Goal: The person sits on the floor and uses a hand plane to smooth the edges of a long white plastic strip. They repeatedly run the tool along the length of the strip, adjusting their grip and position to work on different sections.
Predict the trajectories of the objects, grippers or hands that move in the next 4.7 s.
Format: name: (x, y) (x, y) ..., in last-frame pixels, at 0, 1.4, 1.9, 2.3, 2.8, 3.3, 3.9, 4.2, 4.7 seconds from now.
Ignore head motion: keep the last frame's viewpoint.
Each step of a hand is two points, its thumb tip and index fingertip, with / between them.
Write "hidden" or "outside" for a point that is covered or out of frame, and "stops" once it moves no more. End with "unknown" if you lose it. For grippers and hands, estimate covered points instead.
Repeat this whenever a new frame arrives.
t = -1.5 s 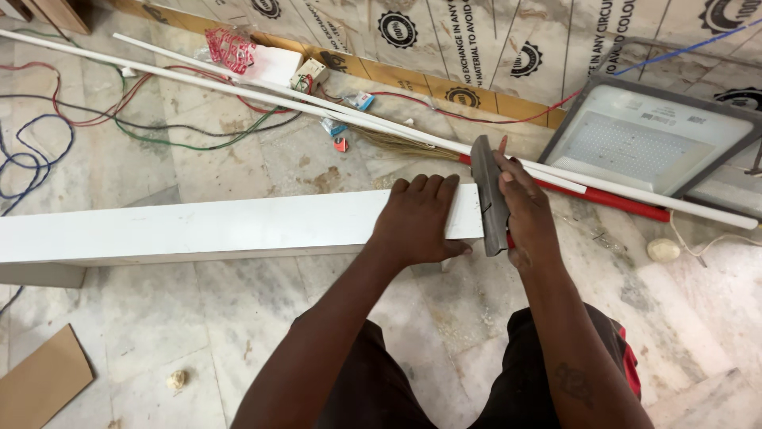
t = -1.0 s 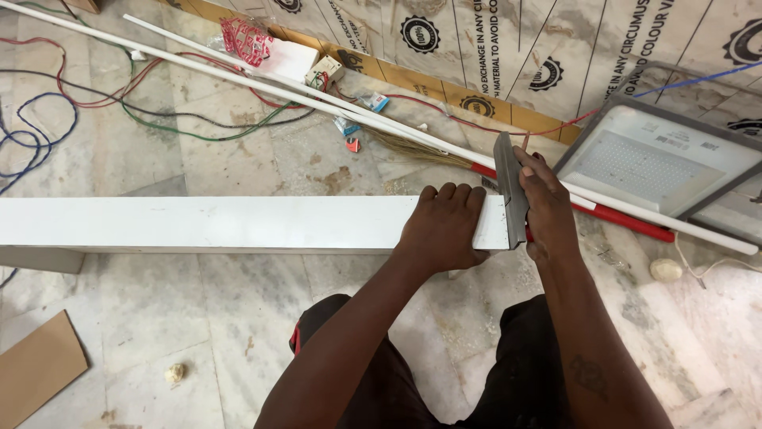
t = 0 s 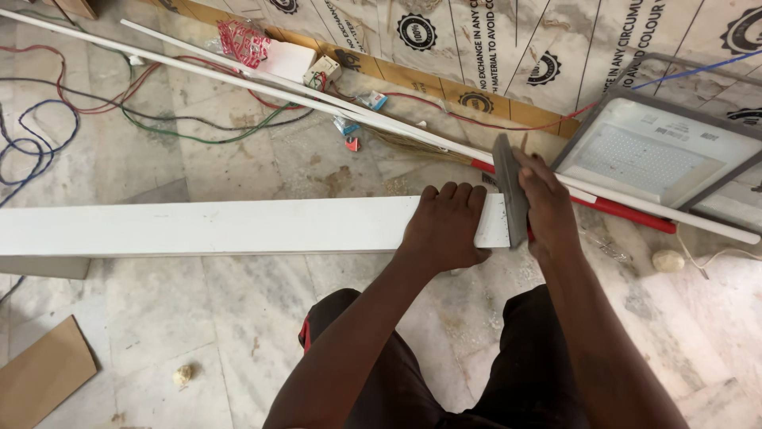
grey metal hand plane with red handles: (511, 192) (520, 226) (513, 198) (516, 206) (511, 191) (512, 195) (513, 211) (513, 205) (511, 204)
left hand: (484, 253)/(473, 203) (484, 251)/(476, 196) (501, 252)/(474, 192) (495, 249)/(474, 188) stops
right hand: (524, 179)/(517, 159) (529, 199)/(520, 178) (526, 186)/(518, 164) (526, 195)/(519, 175) (523, 170)/(515, 149) (524, 175)/(515, 156) (524, 182)/(513, 161) stops

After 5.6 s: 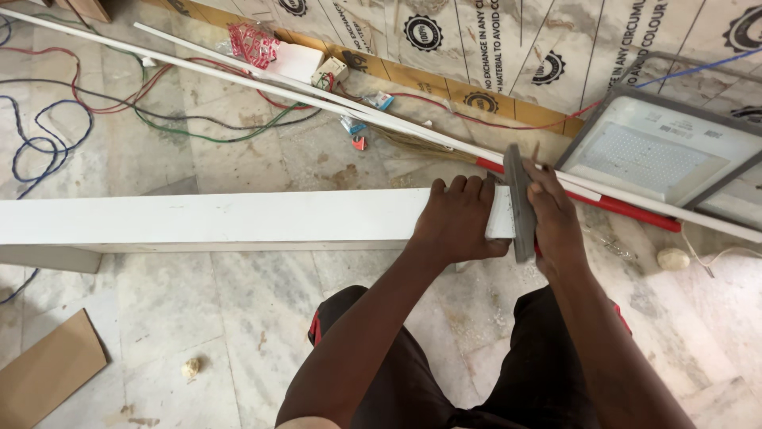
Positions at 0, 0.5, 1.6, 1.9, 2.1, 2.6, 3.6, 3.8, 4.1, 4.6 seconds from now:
grey metal hand plane with red handles: (520, 204) (518, 206) (568, 299) (585, 329) (579, 326) (562, 341) (536, 253) (531, 248) (523, 245) (523, 244)
left hand: (500, 243)/(482, 184) (498, 242)/(482, 184) (496, 250)/(506, 181) (478, 241)/(501, 196) (476, 243)/(502, 200) (520, 346)/(543, 299) (504, 264)/(501, 212) (496, 243)/(499, 176) (496, 241)/(490, 176) (493, 239)/(486, 180)
right hand: (533, 185)/(525, 161) (531, 191)/(521, 169) (592, 276)/(568, 251) (587, 345)/(598, 301) (599, 321)/(574, 278) (580, 305)/(531, 309) (535, 262)/(559, 214) (526, 257)/(548, 209) (541, 232)/(543, 200) (541, 228)/(542, 202)

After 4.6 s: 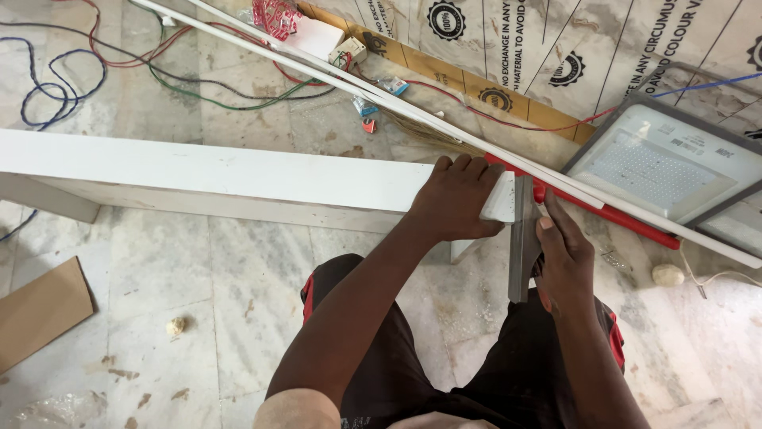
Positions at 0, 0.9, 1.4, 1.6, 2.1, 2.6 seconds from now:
grey metal hand plane with red handles: (524, 237) (523, 236) (527, 217) (526, 240) (526, 238) (528, 218)

